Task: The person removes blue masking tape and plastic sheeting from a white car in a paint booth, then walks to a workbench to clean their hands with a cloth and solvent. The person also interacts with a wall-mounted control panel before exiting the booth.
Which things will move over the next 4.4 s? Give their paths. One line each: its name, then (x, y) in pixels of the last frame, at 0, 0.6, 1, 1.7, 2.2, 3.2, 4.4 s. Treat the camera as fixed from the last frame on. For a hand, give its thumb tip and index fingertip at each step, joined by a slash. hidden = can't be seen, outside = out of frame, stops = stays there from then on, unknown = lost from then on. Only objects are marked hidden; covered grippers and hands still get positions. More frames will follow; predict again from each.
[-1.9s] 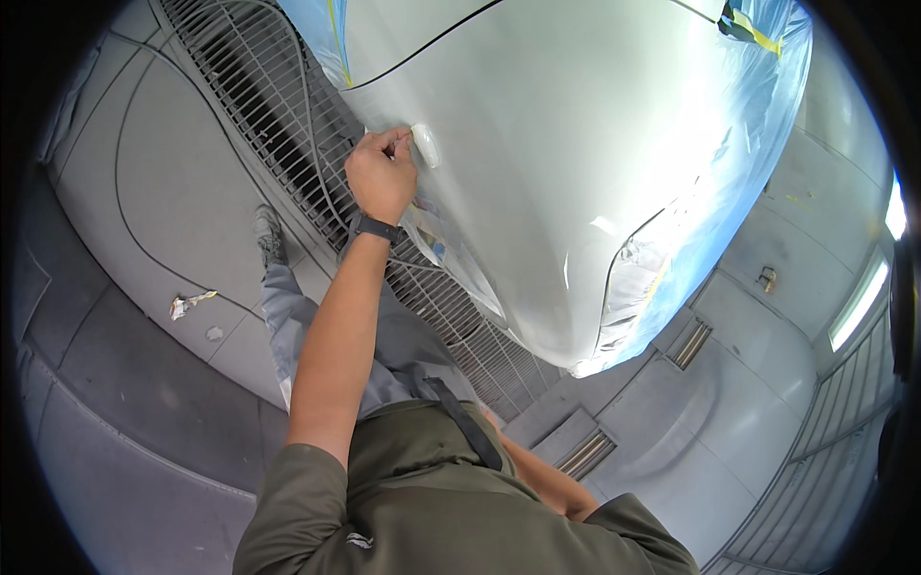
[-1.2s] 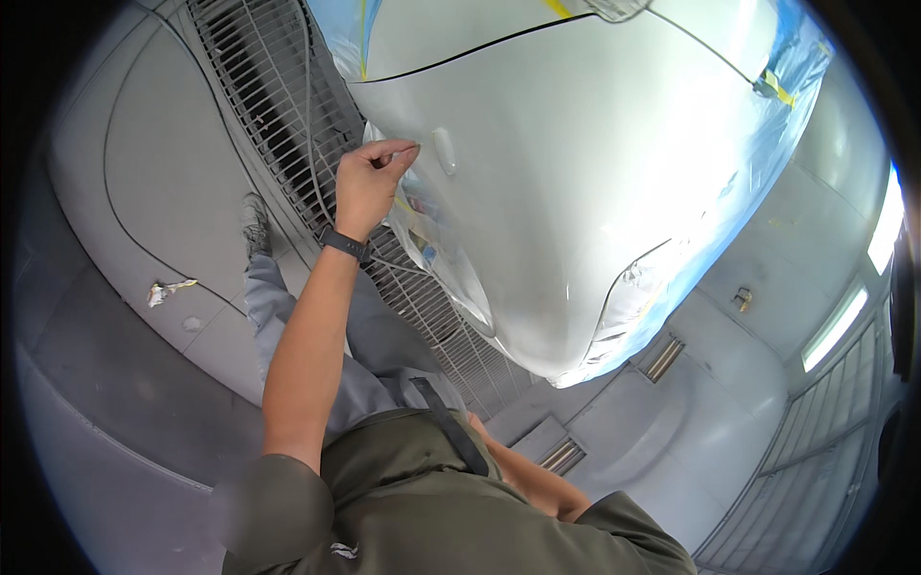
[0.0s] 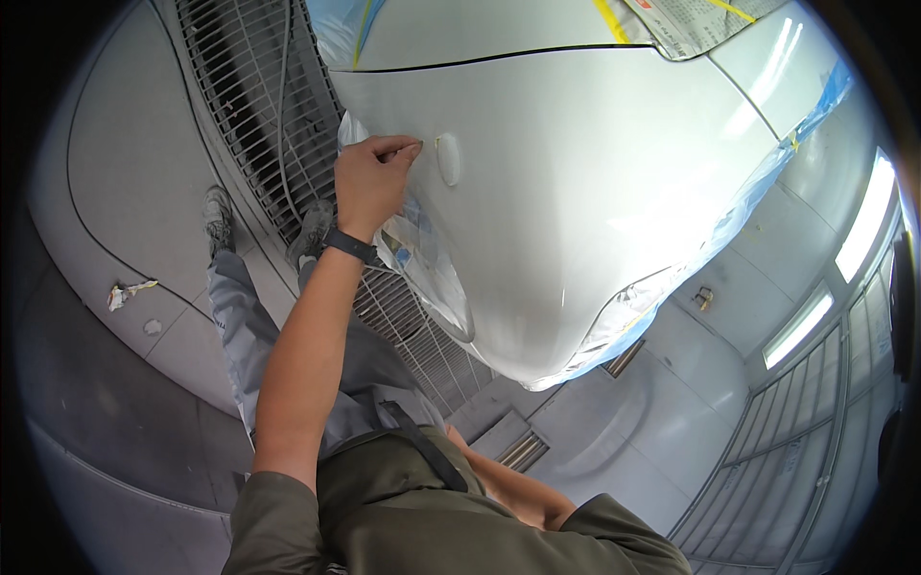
small paint-covered tape scrap: hidden hidden (436, 144) (436, 144) (433, 141) (433, 140) (423, 196)
left hand: (419, 147)/(414, 142) (427, 145)/(424, 141) (427, 148)/(422, 144) (401, 149)/(397, 140) (427, 147)/(427, 138) (421, 145)/(429, 139) (407, 206)/(410, 194)

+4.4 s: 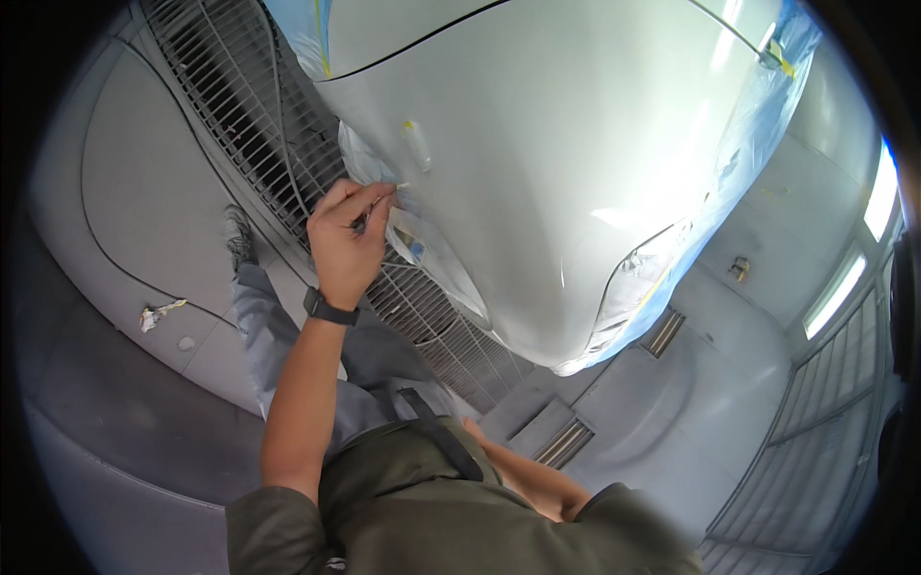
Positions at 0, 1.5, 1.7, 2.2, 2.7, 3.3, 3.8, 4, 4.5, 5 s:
right hand: (440, 425)/(446, 422) (255, 362)/(253, 360) (202, 354)/(207, 347) (192, 378)/(187, 378) (250, 305)/(257, 302) (401, 173)/(414, 210) (398, 162)/(413, 200) (386, 148)/(399, 183) (393, 121)/(385, 147) (394, 121)/(386, 149)

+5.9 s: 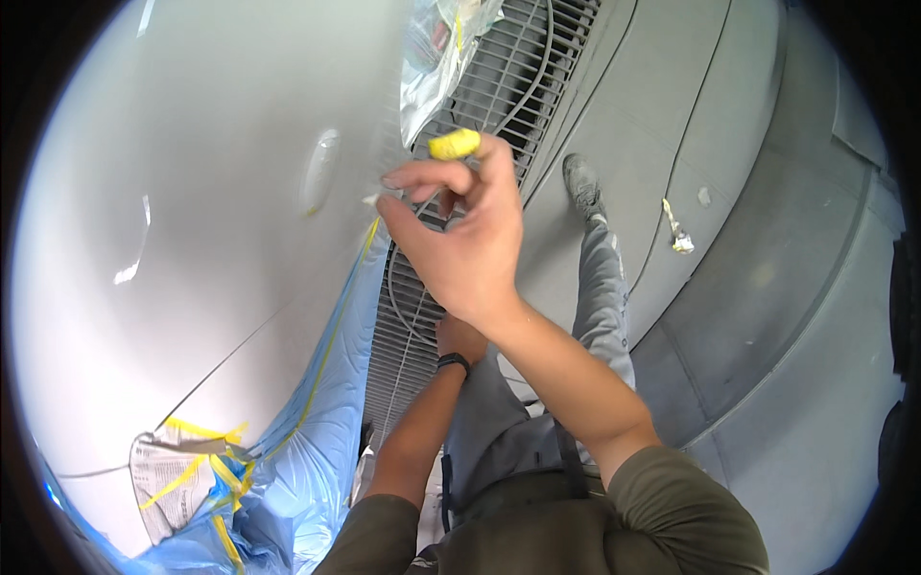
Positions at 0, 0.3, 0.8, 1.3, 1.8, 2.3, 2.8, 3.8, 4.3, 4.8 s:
short white tape piece: (371, 200) (315, 409) (181, 493) (195, 472) hidden hidden hidden hidden hidden hidden
right hand: (392, 201)/(443, 152) (356, 368)/(352, 363) (221, 480)/(213, 489) (259, 466)/(262, 465) (369, 261)/(396, 220) (339, 175)/(383, 137) (342, 164)/(383, 131) (339, 170)/(380, 140) (359, 175)/(396, 141) (339, 167)/(378, 135)

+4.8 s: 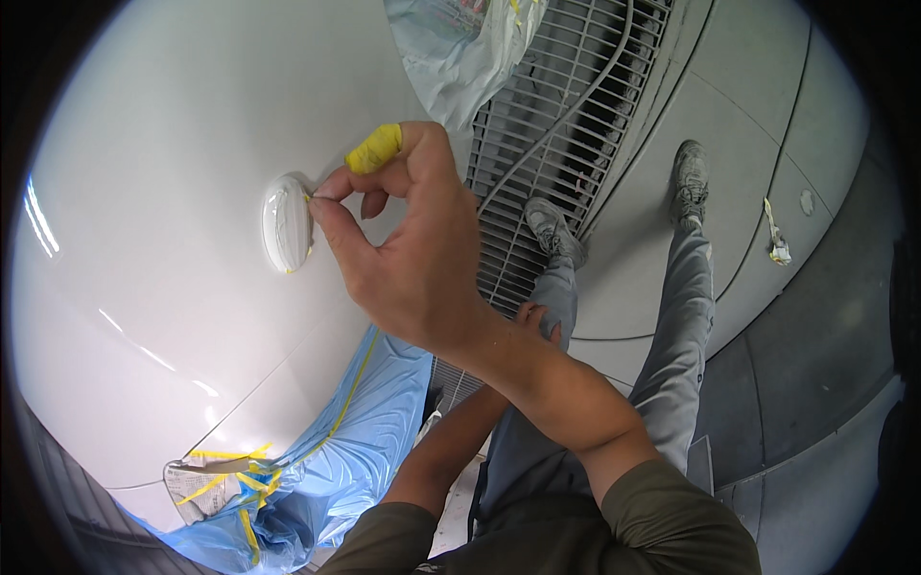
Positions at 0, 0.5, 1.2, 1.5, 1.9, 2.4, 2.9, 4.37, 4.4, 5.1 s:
long yellow and white masking tape strip: (288, 224) (287, 224) (286, 213) (278, 218) (276, 225) (277, 222) (274, 238) (502, 303) (511, 310) outside
left hand: (557, 328)/(545, 309) (557, 327)/(546, 310) (558, 327)/(546, 308) (564, 329)/(549, 309) (570, 326)/(556, 307) (570, 331)/(558, 316) (572, 327)/(559, 308) (568, 314)/(551, 297) (567, 315)/(549, 297) (478, 351)/(464, 335)
right hand: (327, 202)/(364, 159) (325, 208)/(347, 174) (334, 200)/(340, 188) (339, 216)/(330, 192) (342, 258)/(337, 248) (352, 228)/(342, 162) (347, 232)/(332, 174) (625, 323)/(648, 318) (640, 339)/(675, 335) outside

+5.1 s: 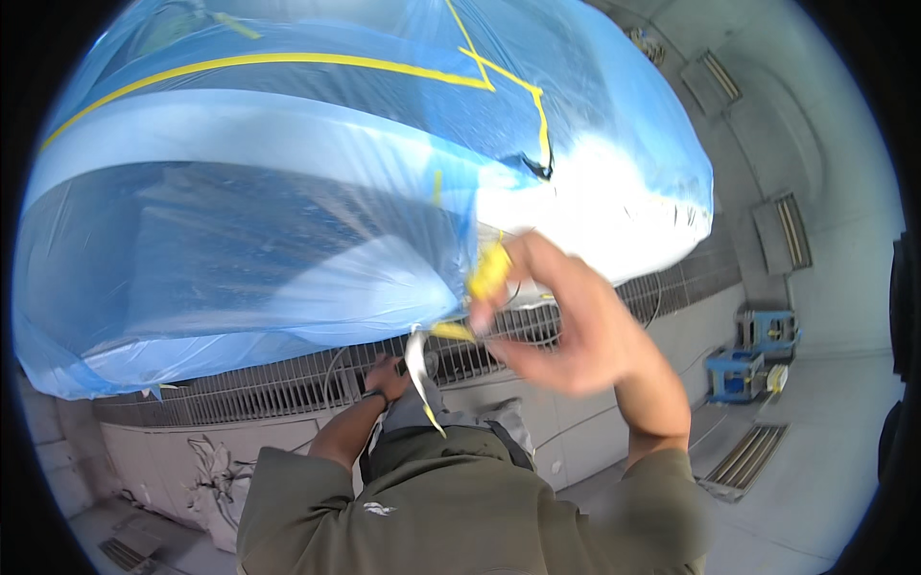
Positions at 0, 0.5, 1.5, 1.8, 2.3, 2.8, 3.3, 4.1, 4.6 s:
long yellow and white masking tape strip: (417, 359) (336, 124) (321, 110) (321, 110) (321, 110) hidden hidden hidden hidden
left hand: (410, 374)/(397, 361) (370, 418)/(357, 418) (220, 283)/(178, 275) (258, 358)/(229, 354) (344, 473)/(340, 468) (329, 547)/(325, 545) (311, 543)/(309, 538) (157, 503)/(154, 499) (151, 493)/(152, 491)
right hand: (501, 338)/(489, 289) (346, 109)/(366, 51) (583, 329)/(622, 285) (561, 476)/(580, 465) (523, 485)/(531, 480) (436, 483)/(445, 471) (275, 399)/(282, 391) (187, 393)/(193, 388) (122, 392)/(126, 386)

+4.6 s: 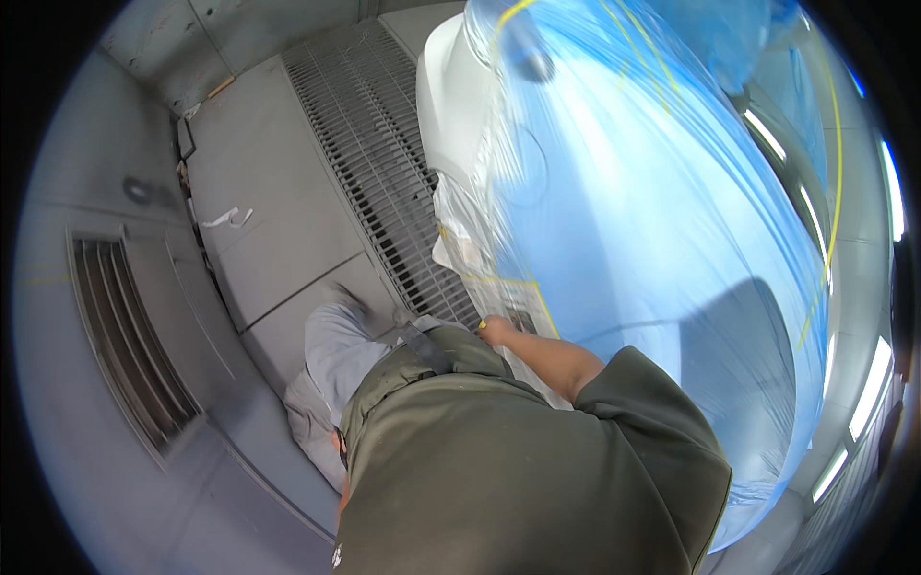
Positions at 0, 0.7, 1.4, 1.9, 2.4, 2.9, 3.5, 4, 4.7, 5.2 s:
gray metal booth door: hidden hidden hidden hidden hidden (713, 38) (713, 38) (713, 38) (707, 28) (692, 3)
left hand: (344, 424)/(340, 417) (178, 95)/(177, 85) outside outside outside outside outside outside (658, 13)/(656, 12) (666, 36)/(666, 40)
right hand: (478, 337)/(485, 335) (358, 181)/(365, 188) (435, 5)/(444, 12) outside/(511, 4) (567, 5)/(569, 14) (618, 18)/(617, 24) (655, 7)/(656, 12) (686, 37)/(686, 40) (689, 39)/(690, 43) (704, 8)/(707, 9)

